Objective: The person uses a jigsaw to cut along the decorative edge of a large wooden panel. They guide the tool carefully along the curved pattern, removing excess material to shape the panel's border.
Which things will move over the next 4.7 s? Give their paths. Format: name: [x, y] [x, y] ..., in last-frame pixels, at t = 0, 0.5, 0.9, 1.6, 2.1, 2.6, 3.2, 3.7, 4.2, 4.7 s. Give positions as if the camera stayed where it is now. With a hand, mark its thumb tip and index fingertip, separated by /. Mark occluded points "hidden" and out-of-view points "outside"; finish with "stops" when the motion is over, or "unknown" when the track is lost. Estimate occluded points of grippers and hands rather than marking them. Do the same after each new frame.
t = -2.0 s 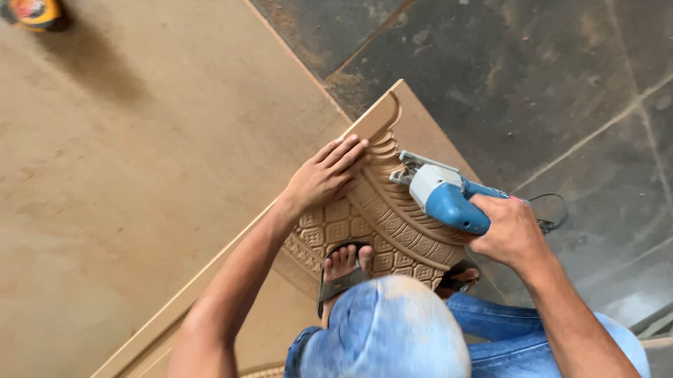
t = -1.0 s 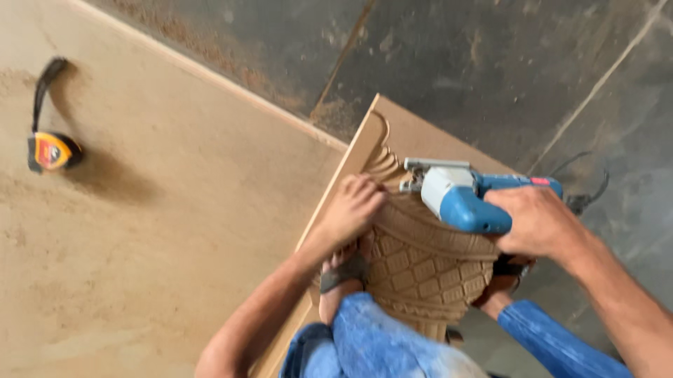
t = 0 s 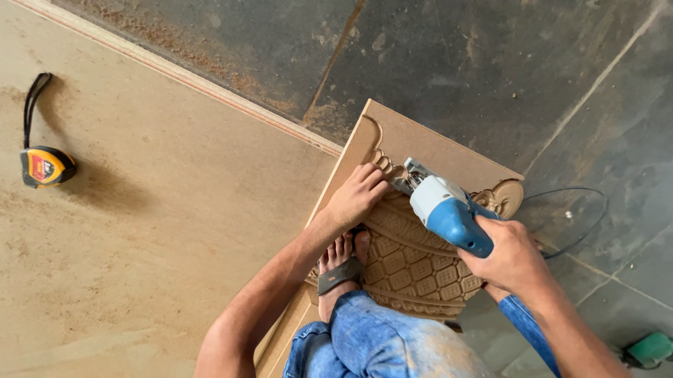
blue and grey jigsaw: [444, 210] [434, 215] [429, 217] [418, 219] [417, 222] [417, 220] [415, 222] [417, 217] stops
left hand: [379, 197]/[385, 185] [374, 194]/[382, 182] [373, 194]/[382, 182] [367, 194]/[379, 174] [366, 195]/[381, 169] [367, 191]/[381, 169] [362, 202]/[376, 176] [357, 203]/[376, 176] [362, 202]/[378, 176] [365, 199]/[378, 174]
right hand: [461, 248]/[467, 233] [438, 247]/[448, 239] [433, 249]/[441, 247] [415, 253]/[422, 250] [409, 254]/[417, 259] [409, 248]/[417, 251] [409, 252]/[416, 252] [416, 251]/[426, 252] [423, 249]/[435, 247] [424, 245]/[435, 244]

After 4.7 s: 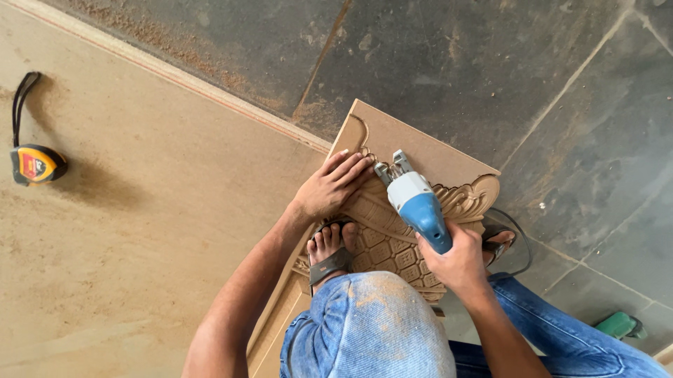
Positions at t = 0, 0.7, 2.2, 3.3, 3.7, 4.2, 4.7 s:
blue and grey jigsaw: [415, 204] [419, 199] [432, 188] [432, 186] [431, 190] [429, 187] [429, 184]
right hand: [419, 234]/[429, 234] [425, 231]/[435, 226] [453, 223]/[457, 209] [453, 223]/[455, 206] [447, 226]/[451, 212] [443, 221]/[451, 213] [445, 219]/[452, 208]

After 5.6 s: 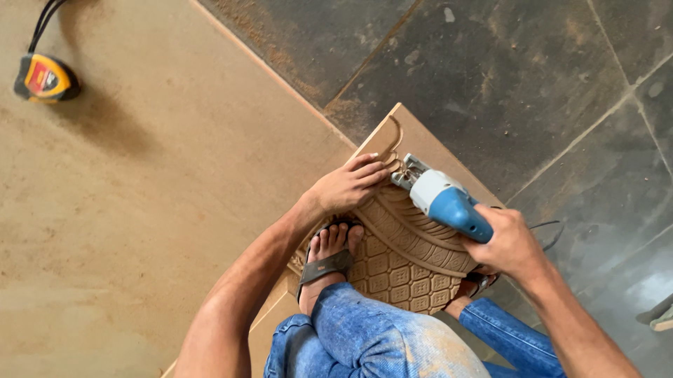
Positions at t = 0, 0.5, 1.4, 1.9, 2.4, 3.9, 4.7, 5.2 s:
blue and grey jigsaw: [445, 201] [445, 197] [434, 193] [433, 189] [436, 190] [445, 180] [450, 175] [452, 171]
left hand: [368, 190]/[381, 180] [371, 190]/[385, 177] [383, 193]/[385, 148] [385, 191]/[389, 147] [384, 186]/[392, 144] [386, 183]/[387, 144] [391, 186]/[386, 141] [393, 186]/[384, 143]
right hand: [466, 237]/[467, 229] [477, 232]/[471, 215] [463, 222]/[462, 207] [456, 219]/[460, 204] [462, 224]/[460, 200] [468, 208]/[467, 195] [467, 207]/[465, 188] [475, 199]/[461, 180]

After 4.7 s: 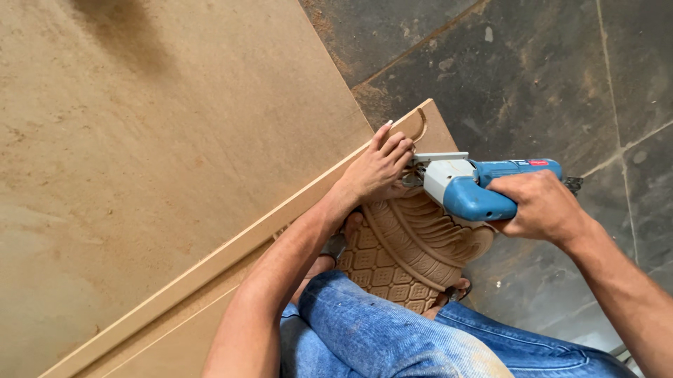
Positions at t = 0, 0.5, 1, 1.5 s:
right hand: [485, 219]/[488, 200] [493, 213]/[485, 192] [493, 209]/[488, 190] [498, 207]/[492, 189]

